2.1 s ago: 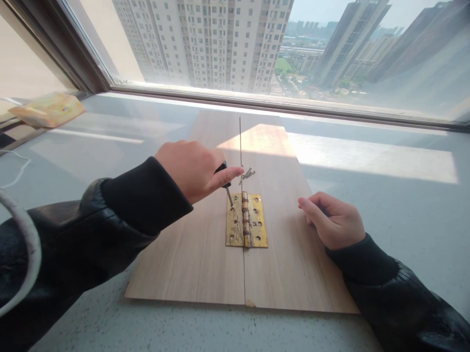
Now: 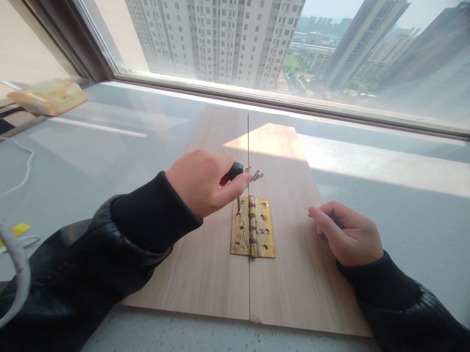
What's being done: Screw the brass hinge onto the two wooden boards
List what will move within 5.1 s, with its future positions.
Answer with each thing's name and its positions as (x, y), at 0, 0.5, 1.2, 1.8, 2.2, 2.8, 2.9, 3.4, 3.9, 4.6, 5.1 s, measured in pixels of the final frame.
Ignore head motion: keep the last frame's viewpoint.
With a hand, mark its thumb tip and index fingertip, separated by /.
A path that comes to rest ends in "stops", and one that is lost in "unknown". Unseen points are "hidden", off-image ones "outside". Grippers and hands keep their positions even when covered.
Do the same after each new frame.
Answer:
black and red screwdriver: (237, 178) (241, 180) (243, 185) (242, 184) (246, 182) (242, 181) (240, 182) (246, 182) stops
small metal screw: (239, 213) (240, 214) (239, 213) (243, 215) (242, 215) (241, 214) (241, 214) (241, 215) (241, 216) (238, 215) (227, 210)
left hand: (248, 176)/(223, 188) (244, 183)/(232, 186) (262, 190)/(233, 191) (253, 192)/(241, 189) (255, 184)/(239, 192) (247, 188)/(234, 190) (246, 185)/(233, 190) (258, 186)/(231, 193) (254, 191)/(237, 193) (258, 196)/(243, 190) (251, 193)/(253, 189)
right hand: (312, 209)/(321, 228) (312, 210)/(320, 227) (311, 209)/(319, 227) (313, 210)/(321, 228) (311, 210)/(319, 227) (312, 210)/(321, 228) (311, 209)/(320, 227) (310, 210)/(320, 227) (311, 210)/(320, 228) (297, 200)/(285, 186) (255, 182)/(243, 171)

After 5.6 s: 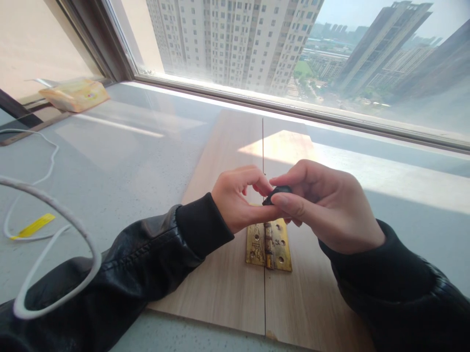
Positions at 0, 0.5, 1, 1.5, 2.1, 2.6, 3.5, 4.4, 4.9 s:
black and red screwdriver: (274, 198) (278, 200) (272, 197) (275, 197) (277, 200) (278, 201) (278, 206) (279, 203) (285, 205)
left hand: (292, 215)/(268, 201) (284, 211)/(292, 212) (287, 212)/(272, 198) (274, 205)/(280, 202) (276, 210)/(280, 204) (283, 218)/(279, 216) (278, 219)/(282, 204) (277, 221)/(285, 203) (282, 231)/(283, 203)
right hand: (273, 196)/(274, 188) (289, 192)/(273, 185) (271, 190)/(285, 189) (284, 188)/(278, 182) (289, 183)/(272, 180) (268, 202)/(293, 199) (283, 206)/(275, 199) (276, 201)/(278, 193) (271, 204)/(284, 199)

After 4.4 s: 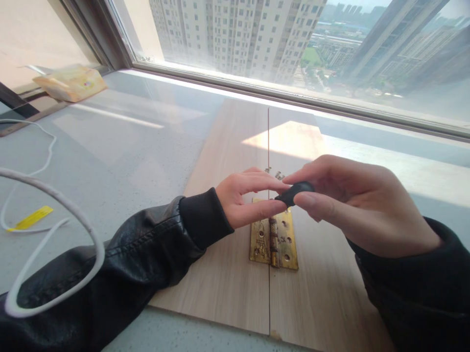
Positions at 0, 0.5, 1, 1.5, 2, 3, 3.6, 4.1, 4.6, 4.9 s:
black and red screwdriver: (289, 198) (296, 200) (289, 195) (274, 186) (276, 186) (274, 194) (270, 188) stops
small metal screw: hidden hidden hidden hidden hidden (269, 230) (262, 236) stops
left hand: (286, 217)/(295, 198) (291, 227)/(292, 198) (294, 223)/(292, 194) (280, 200)/(276, 195) (277, 200)/(279, 199) (284, 215)/(272, 204) (284, 208)/(271, 196) (282, 205)/(269, 197) stops
right hand: (288, 196)/(289, 187) (281, 198)/(294, 193) (282, 199)/(310, 192) (291, 177)/(288, 168) (288, 183)/(286, 181) (279, 232)/(280, 230) (275, 237)/(263, 235) (276, 237)/(260, 236) (272, 241)/(269, 244) (269, 239)/(264, 235)

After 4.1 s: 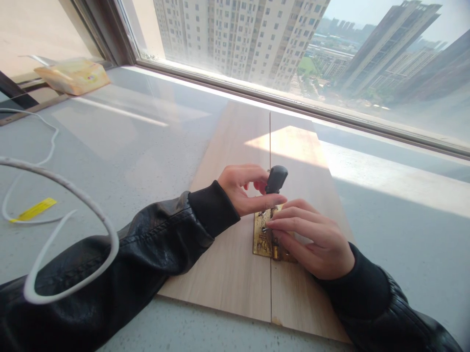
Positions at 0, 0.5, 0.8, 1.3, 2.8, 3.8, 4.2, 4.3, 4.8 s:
black and red screwdriver: (274, 184) (275, 184) (274, 184) (273, 183) (276, 186) (274, 187) (298, 212) (291, 207) (292, 219)
left hand: (286, 201)/(274, 194) (287, 200)/(275, 194) (287, 200)/(274, 194) (285, 199)/(275, 193) (291, 203)/(273, 195) (287, 201)/(274, 194) (315, 234)/(298, 217) (309, 231)/(296, 216) (307, 243)/(301, 226)
right hand: (279, 231)/(266, 229) (275, 235)/(273, 237) (272, 233)/(268, 229) (268, 237)/(265, 228) (273, 234)/(266, 231) (275, 232)/(275, 226) (308, 208)/(302, 215) (312, 210)/(304, 216) (325, 211)/(310, 208)

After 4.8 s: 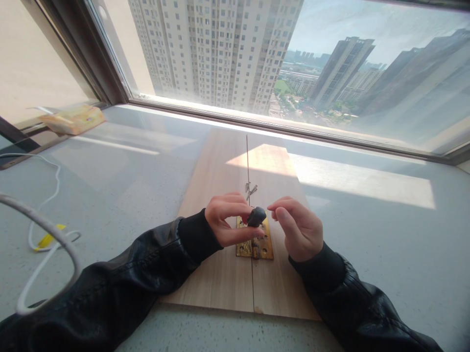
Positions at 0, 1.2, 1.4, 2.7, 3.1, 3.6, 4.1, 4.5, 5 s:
black and red screwdriver: (255, 220) (257, 229) (262, 234) (257, 221) (256, 222) (257, 225) (258, 226) (259, 224) (260, 221)
left hand: (265, 236)/(261, 224) (223, 169)/(227, 185) (223, 171)/(226, 186) (226, 173)/(224, 191) stops
right hand: (278, 211)/(269, 211) (246, 231)/(272, 235) (249, 224)/(276, 242) (273, 214)/(254, 206) (263, 219)/(250, 214) (253, 230)/(254, 217) (248, 232)/(259, 220) (252, 227)/(259, 216) (262, 218)/(251, 212)

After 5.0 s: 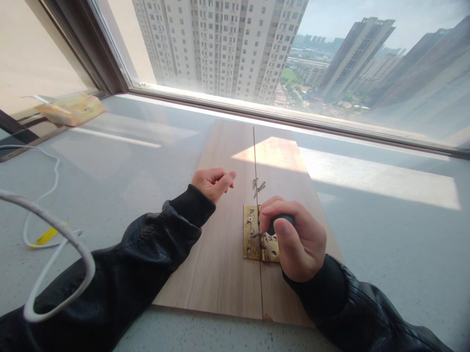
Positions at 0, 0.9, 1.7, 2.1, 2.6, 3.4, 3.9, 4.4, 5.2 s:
black and red screwdriver: (275, 226) (271, 229) (270, 231) (270, 232) (271, 231) (270, 234) (268, 232) (267, 235) (272, 236)
right hand: (278, 223)/(264, 216) (282, 224)/(262, 222) (267, 235)/(261, 225) (265, 237)/(262, 225) (266, 235)/(265, 223) (287, 241)/(262, 224) (280, 232)/(261, 221) (268, 240)/(267, 223) (262, 238)/(282, 233)

